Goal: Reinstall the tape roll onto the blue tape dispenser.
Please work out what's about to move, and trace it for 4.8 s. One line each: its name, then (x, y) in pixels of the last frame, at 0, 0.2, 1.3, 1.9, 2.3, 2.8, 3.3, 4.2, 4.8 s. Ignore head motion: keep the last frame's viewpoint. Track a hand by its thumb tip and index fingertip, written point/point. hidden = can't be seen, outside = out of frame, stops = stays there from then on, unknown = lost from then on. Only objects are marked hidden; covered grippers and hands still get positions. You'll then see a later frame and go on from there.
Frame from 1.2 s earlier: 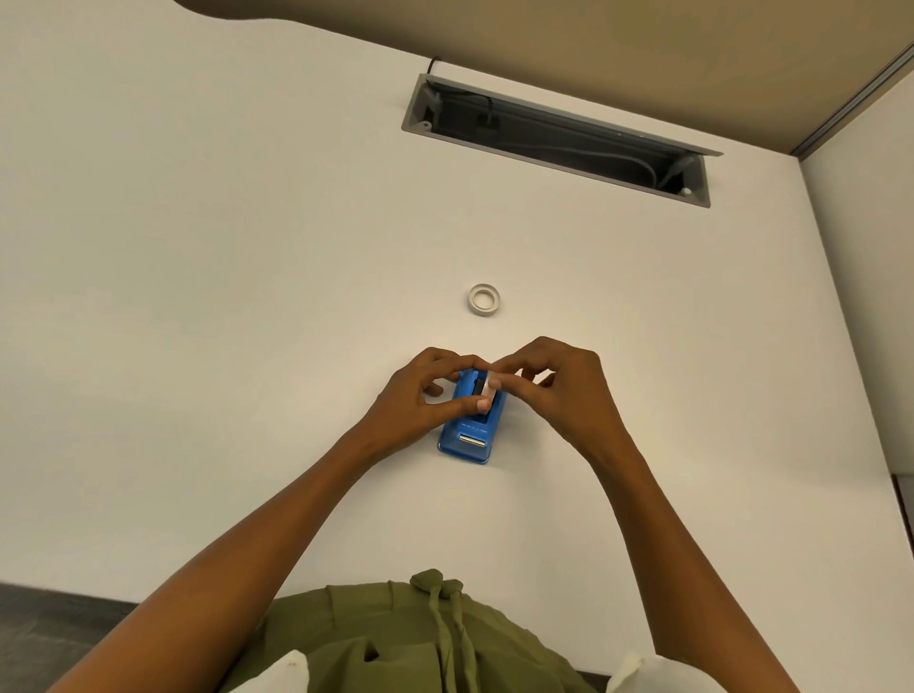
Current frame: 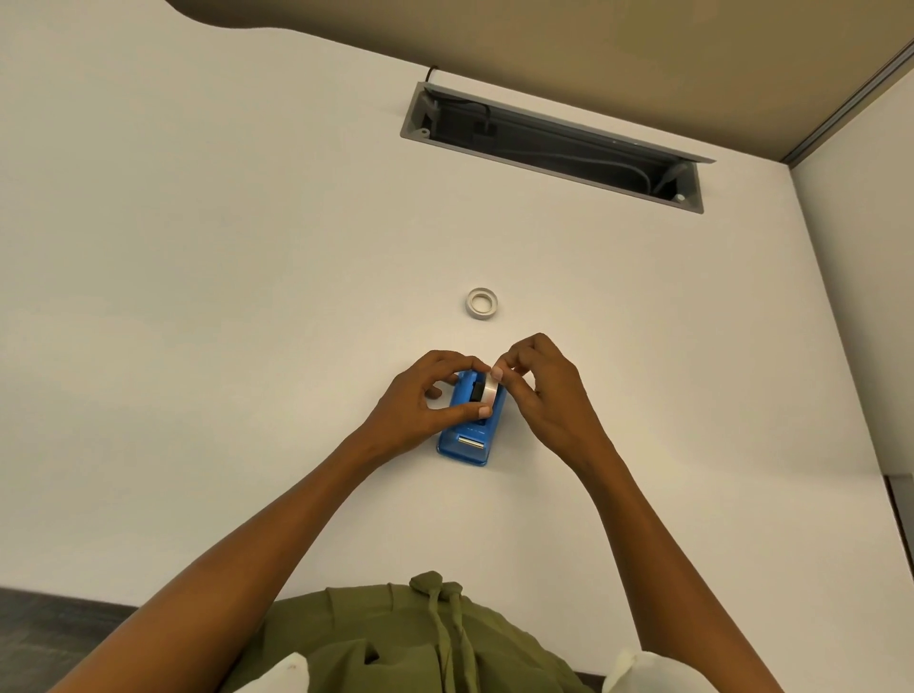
left hand: (491, 409)/(487, 361) (479, 464)/(483, 351) (498, 432)/(500, 359) (496, 395)/(490, 344) (492, 389)/(487, 356) (494, 402)/(482, 353) (489, 401)/(478, 341) (498, 404)/(492, 356) (490, 402)/(488, 358)
right hand: (496, 365)/(497, 372) (496, 366)/(496, 373) (496, 382)/(489, 381) (503, 362)/(496, 363) (501, 354)/(494, 356) (504, 366)/(496, 369) (502, 357)/(493, 359) (504, 369)/(496, 367) (506, 385)/(498, 377)

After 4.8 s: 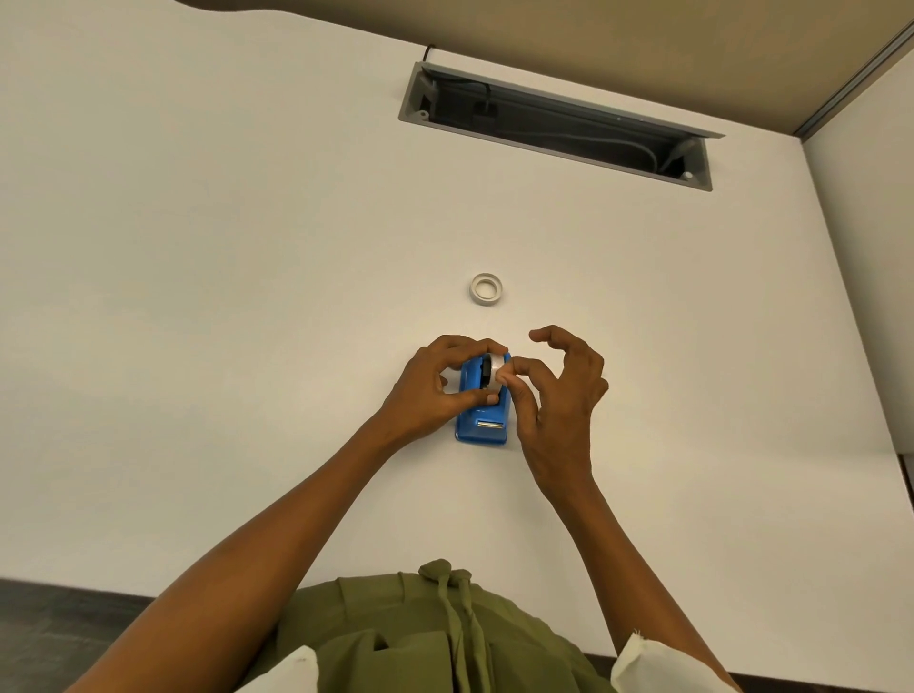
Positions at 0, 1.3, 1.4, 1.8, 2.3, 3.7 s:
left hand: (496, 389)/(494, 345) (502, 430)/(505, 339) (499, 446)/(504, 342) (496, 435)/(500, 344) stops
right hand: (512, 372)/(504, 364) (505, 393)/(504, 381) (503, 394)/(502, 382) (504, 401)/(505, 390) (501, 409)/(497, 403) (500, 432)/(499, 423)

